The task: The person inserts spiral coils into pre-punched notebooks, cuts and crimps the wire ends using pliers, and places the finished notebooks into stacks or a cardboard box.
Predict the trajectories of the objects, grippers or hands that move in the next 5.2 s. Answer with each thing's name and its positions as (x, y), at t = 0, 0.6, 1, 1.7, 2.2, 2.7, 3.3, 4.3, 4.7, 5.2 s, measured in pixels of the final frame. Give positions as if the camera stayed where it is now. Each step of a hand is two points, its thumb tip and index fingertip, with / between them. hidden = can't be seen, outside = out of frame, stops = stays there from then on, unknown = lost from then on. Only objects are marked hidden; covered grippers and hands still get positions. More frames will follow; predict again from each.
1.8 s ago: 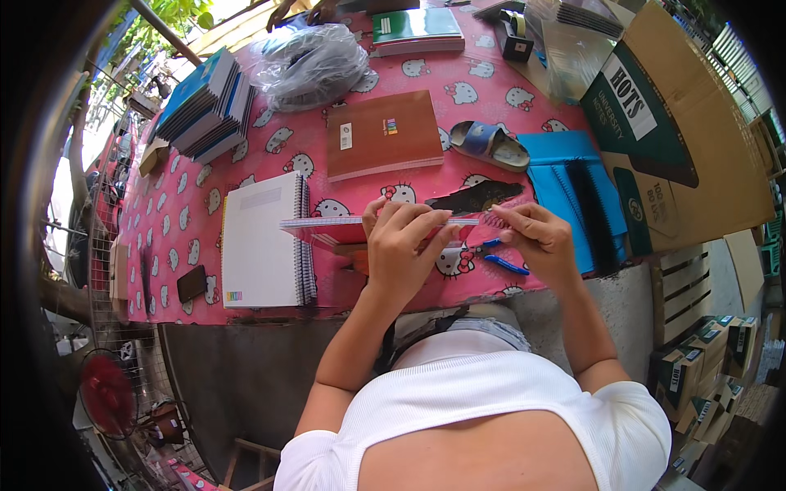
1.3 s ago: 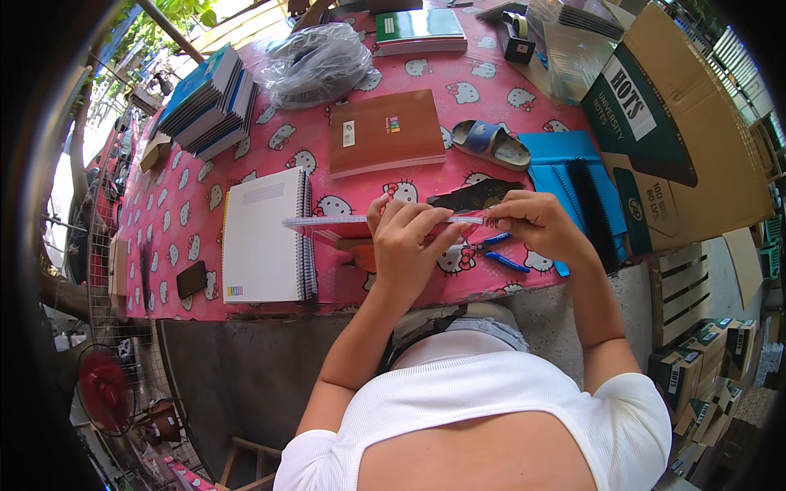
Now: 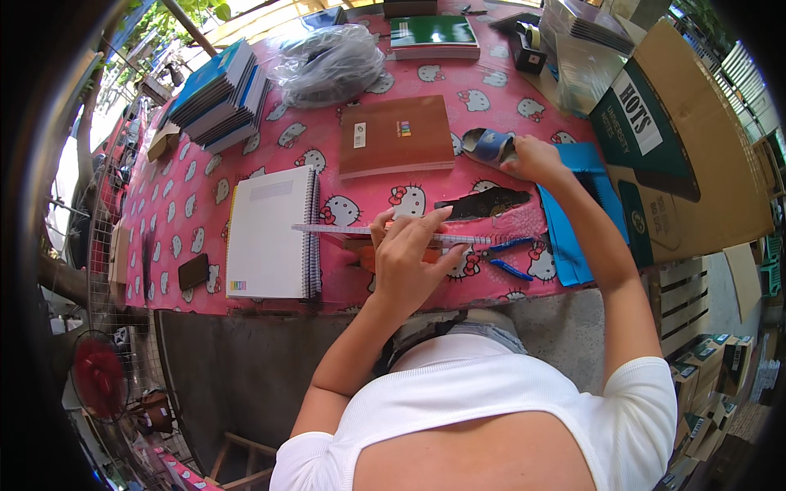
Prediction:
pink notebook: (366, 234) (356, 231) (407, 235) (401, 239) (395, 234) (381, 232) (375, 233) (369, 233) (369, 229) (245, 216)
blue slide sandal: (494, 150) (548, 172) (470, 176) (431, 173) (416, 161) (373, 179) (494, 115) (508, 160) stops
blue-handled pliers: (501, 257) (501, 257) (501, 257) (501, 257) (501, 257) (501, 257) (501, 257) (455, 294) (449, 299) (500, 256)
black spiral coil: (504, 239) (504, 229) (485, 227) (461, 224) (441, 216) (412, 219) (387, 215) (432, 233) (429, 231) (288, 204)
left hand: (461, 248)/(452, 217) (452, 238)/(435, 227) (427, 240)/(411, 218) (390, 228)/(366, 216) (358, 229)/(330, 215) (341, 226)/(307, 210) (327, 218)/(314, 204) (417, 277)/(414, 266) (405, 267)/(404, 260) (207, 281)/(211, 294)
right hand: (505, 162)/(518, 145) (500, 207)/(488, 181) (485, 215)/(465, 183) (445, 202)/(421, 169) (418, 205)/(392, 177) (387, 198)/(358, 173) (504, 142)/(517, 123) (461, 315)/(460, 273) (463, 288)/(445, 295) (446, 198)/(449, 183)

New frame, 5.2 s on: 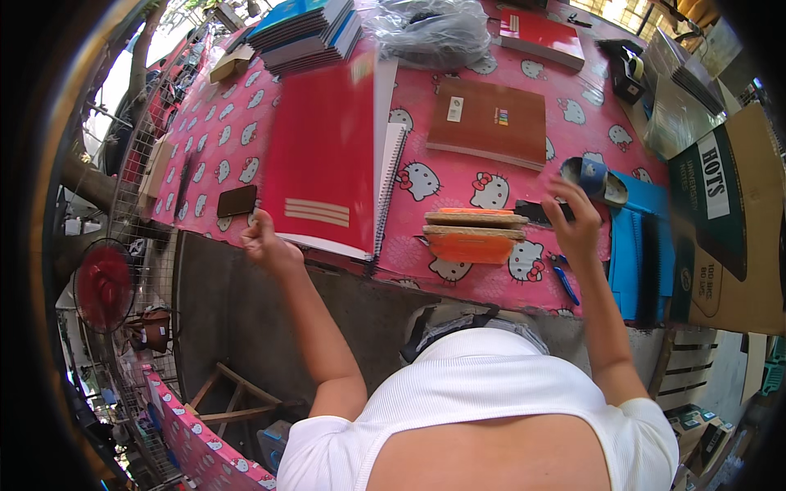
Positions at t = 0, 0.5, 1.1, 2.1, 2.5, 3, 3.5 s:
pink notebook: (322, 153) (342, 185) stops
brown notebook: (489, 120) (489, 120) (496, 117) (483, 218) (483, 207) stops
black spiral coil: (373, 153) (392, 200) (389, 190) hidden hidden hidden hidden
black spiral coil: hidden hidden hidden hidden (639, 250) (602, 249) (592, 246)
left hand: (259, 210)/(258, 225) (271, 222)/(275, 218) (482, 233)/(469, 196) (488, 196)/(453, 137) (557, 243)/(560, 218) (558, 241)/(555, 227) (547, 235)/(547, 220)
right hand: (542, 200)/(548, 186) (393, 96)/(396, 115) (482, 145)/(473, 137) (527, 246)/(530, 232) (634, 229)/(640, 221) (594, 245)/(600, 229) (589, 246)/(592, 224)

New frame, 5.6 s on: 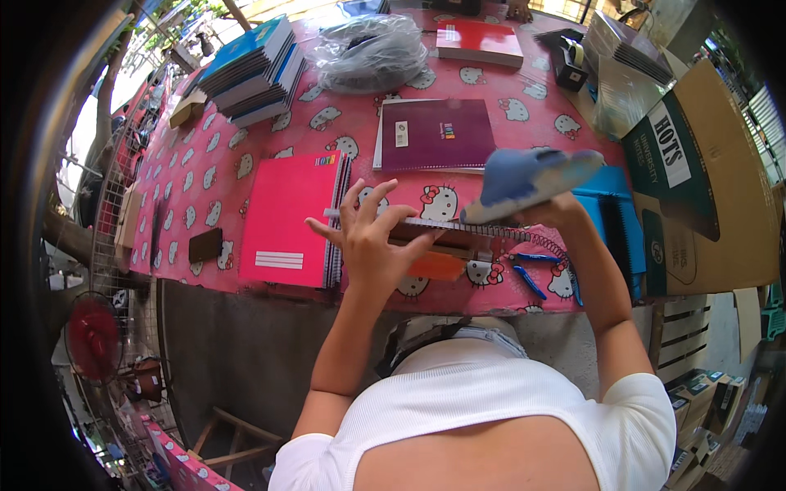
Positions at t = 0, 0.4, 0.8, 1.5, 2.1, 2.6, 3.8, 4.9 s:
brown notebook: (430, 236) (436, 238) (436, 241) (424, 240) (419, 232) (416, 236) (406, 224) (291, 220)
blue slide sandal: (528, 182) (468, 196) (448, 172) (425, 160) (377, 171) (559, 158) (569, 167) (569, 167)
blue-handled pliers: (526, 269) (526, 269) (526, 269) (526, 269) (526, 269) (526, 269) (500, 279) hidden
black spiral coil: (522, 234) (513, 240) (489, 229) (458, 222) (449, 221) (437, 215) (466, 224) (350, 224)
left hand: (429, 231)/(412, 216) (429, 235)/(412, 218) (403, 231)/(380, 207) (379, 223)/(347, 202) (350, 219)/(333, 196) (365, 203)/(350, 188) (450, 273)/(446, 267) (220, 278)/(241, 258)
right hand: (514, 219)/(495, 178) (487, 216)/(479, 181) (467, 199)/(453, 166) (439, 195)/(418, 162) (410, 188)/(385, 158) (567, 174)/(584, 153) (505, 295)/(498, 281) (336, 154)/(336, 139)

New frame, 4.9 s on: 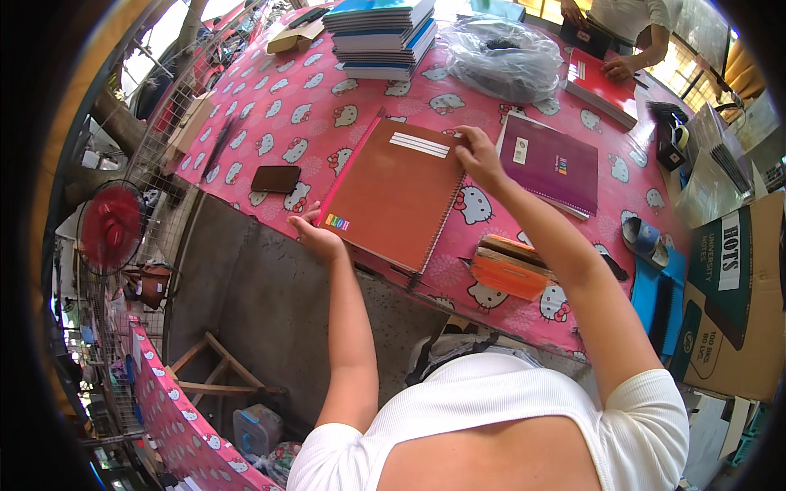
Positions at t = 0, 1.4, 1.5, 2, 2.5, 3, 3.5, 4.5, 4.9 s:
purple notebook: (550, 164) (560, 161) (560, 162) (602, 206) (601, 258) (563, 261) (625, 275) (609, 271) (604, 269)
black spiral coil: hidden hidden hidden hidden hidden hidden (663, 311) (626, 295) (626, 296)
left hand: (286, 222)/(313, 209) (527, 257)/(535, 252) (527, 256)/(533, 247) (547, 199)/(554, 179) (518, 226)/(508, 200) (538, 255)/(497, 198) (600, 282)/(607, 265) (601, 285)/(597, 270) (594, 281)/(592, 265)
right hand: (456, 146)/(458, 132) (503, 178)/(498, 171) (504, 179)/(496, 170) (602, 234)/(611, 200) (574, 282)/(588, 264) (552, 291)/(577, 273) (661, 287)/(668, 284) (620, 298)/(622, 281) (621, 295)/(629, 284)

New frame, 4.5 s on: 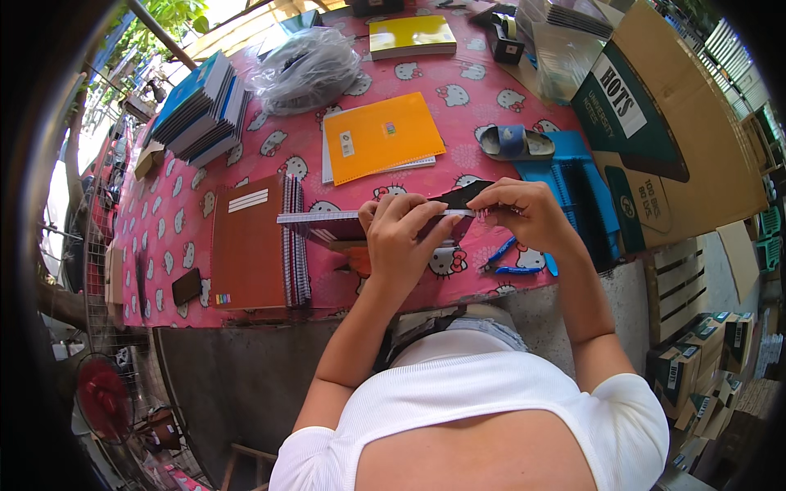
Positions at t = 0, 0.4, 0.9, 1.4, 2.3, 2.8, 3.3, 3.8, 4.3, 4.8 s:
purple notebook: (356, 226) (355, 227) (351, 233) (360, 234) (353, 231) (391, 227) (400, 235) (412, 232) (412, 234) (408, 236)
blue slide sandal: (516, 144) (516, 144) (516, 144) (501, 127) (472, 187) (446, 179) (438, 175) (457, 156) (455, 151) (396, 179)
black spiral coil: (491, 214) (490, 215) (497, 224) (499, 225) (495, 219) (491, 212) (480, 225) (484, 216) (459, 219) (434, 221)
left hand: (453, 221)/(439, 209) (445, 221)/(432, 207) (441, 235)/(432, 219) (436, 234)/(417, 215) (436, 229)/(418, 221) (418, 229)/(397, 215) (401, 233)/(376, 221) (407, 228)/(381, 212) (378, 228)/(353, 214) (361, 227)/(329, 214)
right hand: (487, 219)/(474, 203) (485, 217)/(485, 202) (494, 201)/(479, 185) (525, 157)/(522, 135) (486, 193)/(472, 168) (470, 197)/(447, 163) (468, 188)/(456, 163) (462, 199)/(437, 165) (435, 198)/(415, 170) (414, 200)/(386, 171)

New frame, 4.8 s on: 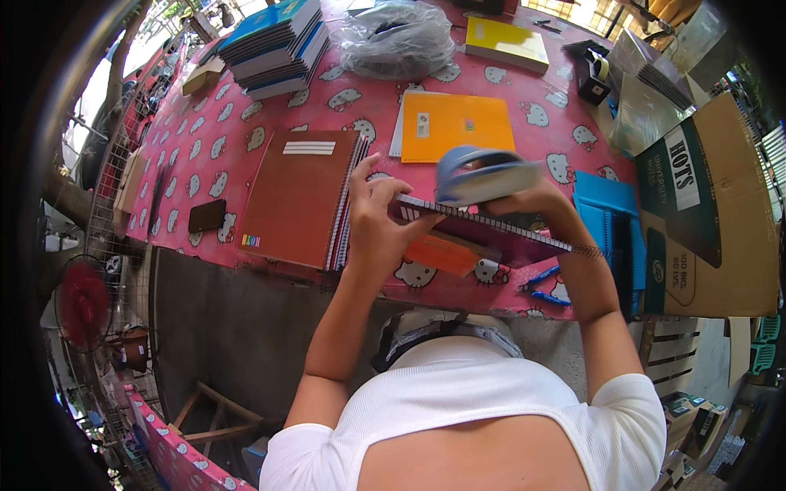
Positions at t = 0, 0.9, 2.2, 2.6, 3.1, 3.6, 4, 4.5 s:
purple notebook: (479, 234) (453, 226) (433, 224) (435, 224) (462, 194) (550, 153) (573, 131) (570, 138)
orange notebook: (457, 126) (457, 126) (457, 126) (457, 126) (457, 126) (457, 126) (464, 132) (473, 111)
blue slide sandal: (486, 176) (490, 165) (572, 209) stops
blue-handled pliers: (540, 287) (540, 287) (502, 316) (499, 312) (525, 278) (534, 281) stops
black spiral coil: (508, 228) (478, 221) (486, 244) (491, 238) (482, 188) (561, 90) (568, 155) (563, 167)
left hand: (434, 210)/(405, 187) (385, 198)/(372, 167) (475, 291)/(461, 280) (475, 290)/(470, 279) (450, 207)/(438, 198) (512, 79)/(491, 57) (428, 135)/(387, 125) (432, 102)/(428, 90)
right hand: (489, 200)/(470, 163) (502, 188)/(493, 160) (505, 330)/(512, 295) (499, 326)/(511, 292) (521, 285)/(532, 261) (593, 140)/(585, 111) (578, 156)/(575, 143) (547, 172)/(567, 137)

